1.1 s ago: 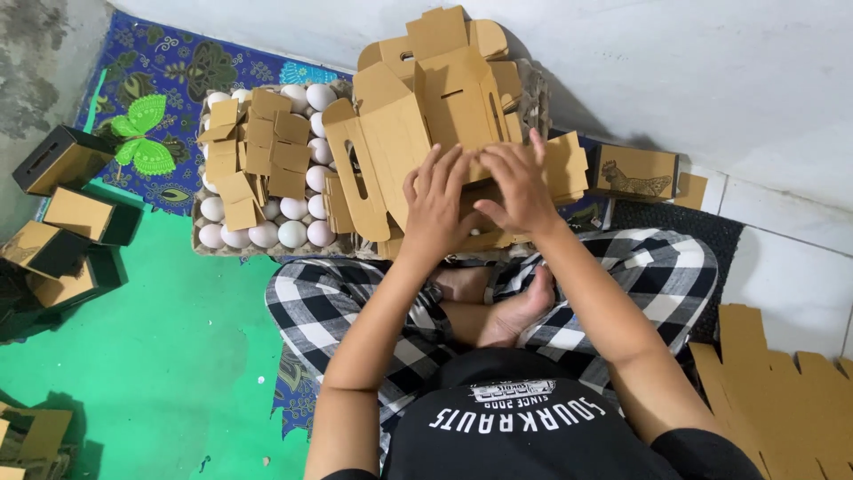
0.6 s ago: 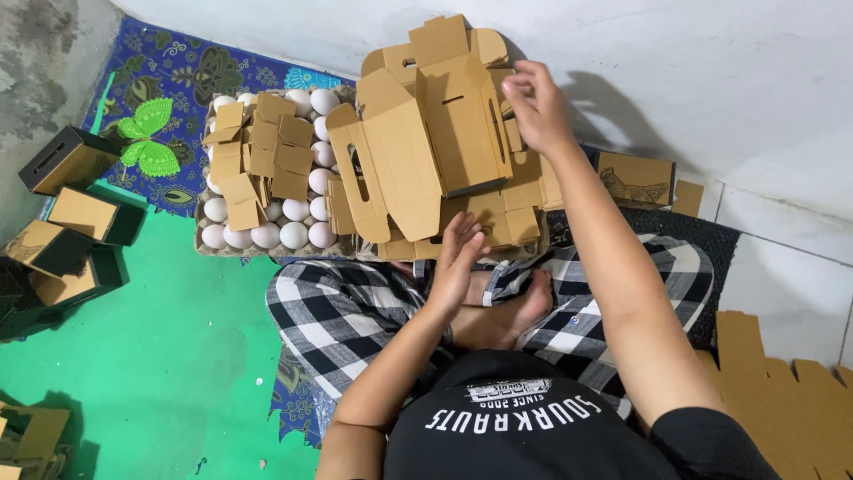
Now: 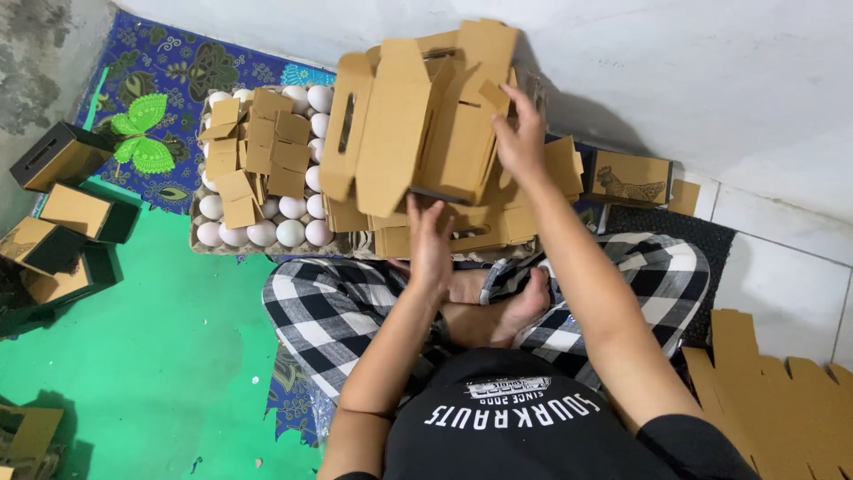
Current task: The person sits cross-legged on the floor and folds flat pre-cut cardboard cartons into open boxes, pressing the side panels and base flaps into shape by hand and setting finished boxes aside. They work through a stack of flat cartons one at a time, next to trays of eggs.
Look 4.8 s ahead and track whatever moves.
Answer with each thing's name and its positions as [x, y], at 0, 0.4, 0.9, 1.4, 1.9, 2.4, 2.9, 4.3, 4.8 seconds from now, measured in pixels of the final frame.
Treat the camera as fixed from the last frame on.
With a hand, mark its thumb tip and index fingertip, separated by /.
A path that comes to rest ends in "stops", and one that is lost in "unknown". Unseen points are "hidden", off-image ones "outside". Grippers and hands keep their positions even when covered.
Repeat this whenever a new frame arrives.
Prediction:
partly folded brown cardboard carton: [433, 127] [416, 131] [431, 131] [433, 129] [450, 123] [454, 127] [451, 124] [457, 120] [457, 117]
left hand: [439, 206]/[414, 190] [374, 176]/[347, 133] [347, 170]/[319, 150] [427, 193]/[364, 181] [393, 162]/[373, 124] [398, 148]/[374, 119] [422, 196]/[409, 165] [430, 180]/[426, 177] [431, 175]/[428, 172]
right hand: [495, 117]/[502, 83] [441, 211]/[464, 166] [520, 156]/[531, 131] [497, 96]/[526, 82] [511, 158]/[539, 131] [522, 154]/[573, 135] [488, 180]/[471, 162] [455, 171]/[463, 171] [454, 180]/[456, 176]

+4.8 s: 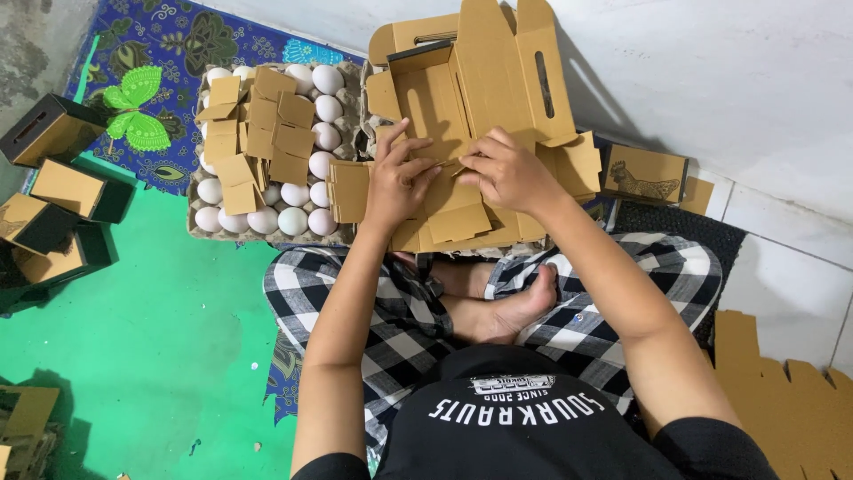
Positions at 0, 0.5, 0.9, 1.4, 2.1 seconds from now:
left hand: [438, 166]/[435, 163] [438, 167]/[440, 143] [402, 155]/[385, 111] [419, 160]/[404, 114] [421, 153]/[422, 161]
right hand: [462, 173]/[463, 168] [483, 231]/[461, 160] [452, 177]/[460, 157] [451, 149]/[458, 131] [445, 143]/[469, 157]

